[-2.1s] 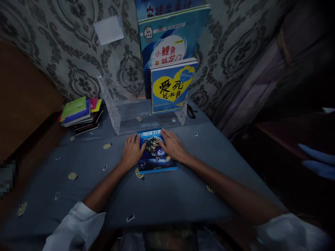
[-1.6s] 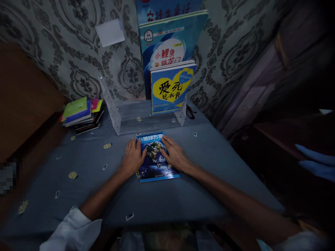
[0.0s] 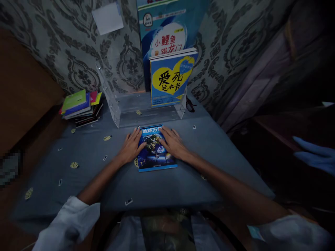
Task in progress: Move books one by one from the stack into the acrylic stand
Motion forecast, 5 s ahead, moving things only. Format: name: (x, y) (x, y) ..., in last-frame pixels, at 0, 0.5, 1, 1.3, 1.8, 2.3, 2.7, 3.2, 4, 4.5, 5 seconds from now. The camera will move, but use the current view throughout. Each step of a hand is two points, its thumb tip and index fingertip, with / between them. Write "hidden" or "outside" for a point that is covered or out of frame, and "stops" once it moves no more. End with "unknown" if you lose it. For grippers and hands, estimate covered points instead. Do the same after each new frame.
blue book with Earth cover: (155, 147) (153, 147) (155, 148) (152, 124) (155, 151) (155, 151) (153, 152) (156, 148) stops
left hand: (145, 142)/(143, 131) (144, 149)/(140, 136) (141, 141)/(142, 137) (136, 131)/(139, 124) (136, 161)/(151, 154) (136, 160)/(152, 154) (137, 161)/(151, 155) (141, 155)/(152, 151) (138, 151)/(142, 140) (147, 136)/(150, 131) (164, 134)/(169, 128)
right hand: (159, 139)/(157, 130) (160, 157)/(157, 143) (164, 148)/(165, 132) (169, 128)/(165, 124) (167, 149)/(153, 148) (145, 138)/(142, 129) (161, 172)/(153, 153) (173, 167)/(163, 154) (170, 169)/(162, 155) stops

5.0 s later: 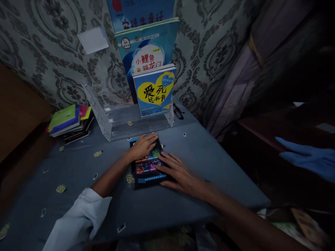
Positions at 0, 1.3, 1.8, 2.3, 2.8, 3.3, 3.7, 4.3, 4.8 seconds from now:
blue book with Earth cover: (148, 160) (148, 161) (148, 162) (146, 160) (148, 163) (156, 193) (150, 189) (150, 148) (152, 159)
left hand: (155, 145)/(160, 138) (134, 179)/(141, 165) (136, 204)/(143, 189) (136, 202)/(144, 187) (140, 201)/(144, 180) (139, 232)/(149, 212) (120, 202)/(127, 188) (129, 130)/(128, 126) (132, 149)/(135, 145)
right hand: (162, 183)/(154, 165) (161, 182)/(156, 161) (130, 208)/(127, 177) (140, 172)/(140, 151) (156, 202)/(149, 174) (179, 227)/(160, 221) (173, 197)/(161, 184) (159, 146)/(160, 134) (159, 155)/(157, 149)

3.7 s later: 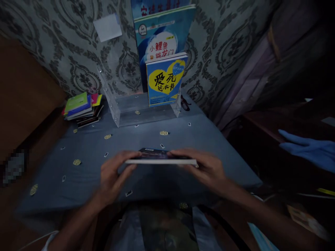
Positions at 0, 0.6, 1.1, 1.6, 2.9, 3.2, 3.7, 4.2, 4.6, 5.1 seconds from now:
blue book with Earth cover: (159, 156) (157, 132) (157, 143) (158, 143) (156, 144) (155, 145) (155, 146) (155, 146) (157, 152) (159, 129)
left hand: (134, 164)/(140, 153) (139, 114)/(137, 112) (140, 134)/(142, 131) (148, 134)/(151, 129) (159, 135)/(165, 130) (158, 129)/(161, 123) (155, 123)/(159, 119) (145, 125)/(148, 121) (142, 136)/(139, 133) (143, 123)/(146, 121)
right hand: (177, 164)/(168, 154) (166, 130)/(167, 120) (165, 139)/(162, 135) (165, 139)/(162, 135) (168, 137)/(163, 136) (168, 138)/(163, 136) (166, 140)/(164, 129) (167, 141)/(163, 131) (166, 143)/(162, 134) (176, 128)/(173, 128)

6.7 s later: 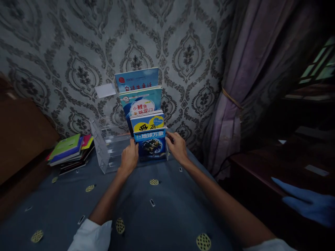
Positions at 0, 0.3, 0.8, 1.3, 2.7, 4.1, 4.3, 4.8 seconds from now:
left hand: (137, 145)/(136, 144) (136, 145)/(137, 147) (136, 147)/(138, 147) (136, 147)/(139, 148) (137, 147)/(136, 147) (122, 140)/(120, 135) (94, 144)/(94, 141) (76, 145)/(70, 142)
right hand: (166, 137)/(163, 133) (164, 135)/(160, 135) (164, 135)/(160, 136) (164, 135)/(160, 135) (165, 135)/(161, 133) (153, 139)/(147, 135) (127, 182)/(116, 181) (126, 196)/(119, 196)

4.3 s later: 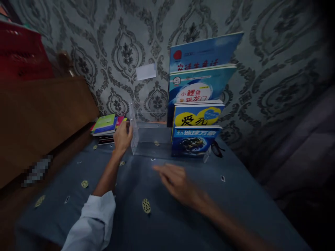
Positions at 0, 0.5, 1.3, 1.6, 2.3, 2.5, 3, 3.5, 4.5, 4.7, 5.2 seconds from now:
lime green book: (104, 121) (105, 121) (105, 122) (106, 122) (105, 123) (105, 126) (105, 123) (104, 121) (111, 168) (113, 172) (118, 177)
left hand: (130, 125)/(130, 123) (113, 123)/(108, 120) (111, 133)/(109, 126) (108, 135)/(108, 123) (102, 133)/(104, 130) (99, 132)/(98, 130) (102, 132)/(103, 129) (101, 129)/(102, 126) (111, 160)/(110, 152) (113, 166)/(111, 156) (117, 176)/(115, 162)
right hand: (163, 172)/(152, 168) (155, 183)/(147, 181) (154, 181)/(147, 181) (154, 181)/(147, 181) (153, 181)/(146, 181) (152, 181)/(146, 182) (153, 182)/(146, 182) (153, 182)/(146, 181) (152, 183)/(145, 181) (152, 183)/(145, 182) (152, 186)/(146, 184)

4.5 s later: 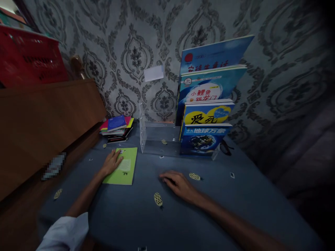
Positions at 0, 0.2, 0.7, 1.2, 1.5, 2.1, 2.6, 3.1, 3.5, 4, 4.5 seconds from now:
lime green book: (121, 165) (123, 169) (129, 173) (132, 174) (143, 185) (182, 192) (188, 193) stops
left hand: (121, 158)/(119, 151) (123, 164)/(120, 154) (128, 173)/(124, 160) (131, 183)/(127, 169) (139, 194)/(136, 176) (177, 199)/(177, 184) (186, 201)/(181, 179) (180, 183)/(174, 166) (179, 177)/(178, 166) (193, 176)/(199, 171) (196, 176)/(205, 172)
right hand: (164, 179)/(156, 178) (164, 179)/(156, 178) (164, 182)/(157, 180) (164, 182)/(158, 180) (164, 182)/(157, 180) (164, 181)/(156, 173) (178, 173)/(175, 163) (194, 180)/(191, 167) (199, 179)/(194, 169) (202, 178)/(195, 172) (207, 175)/(199, 170)

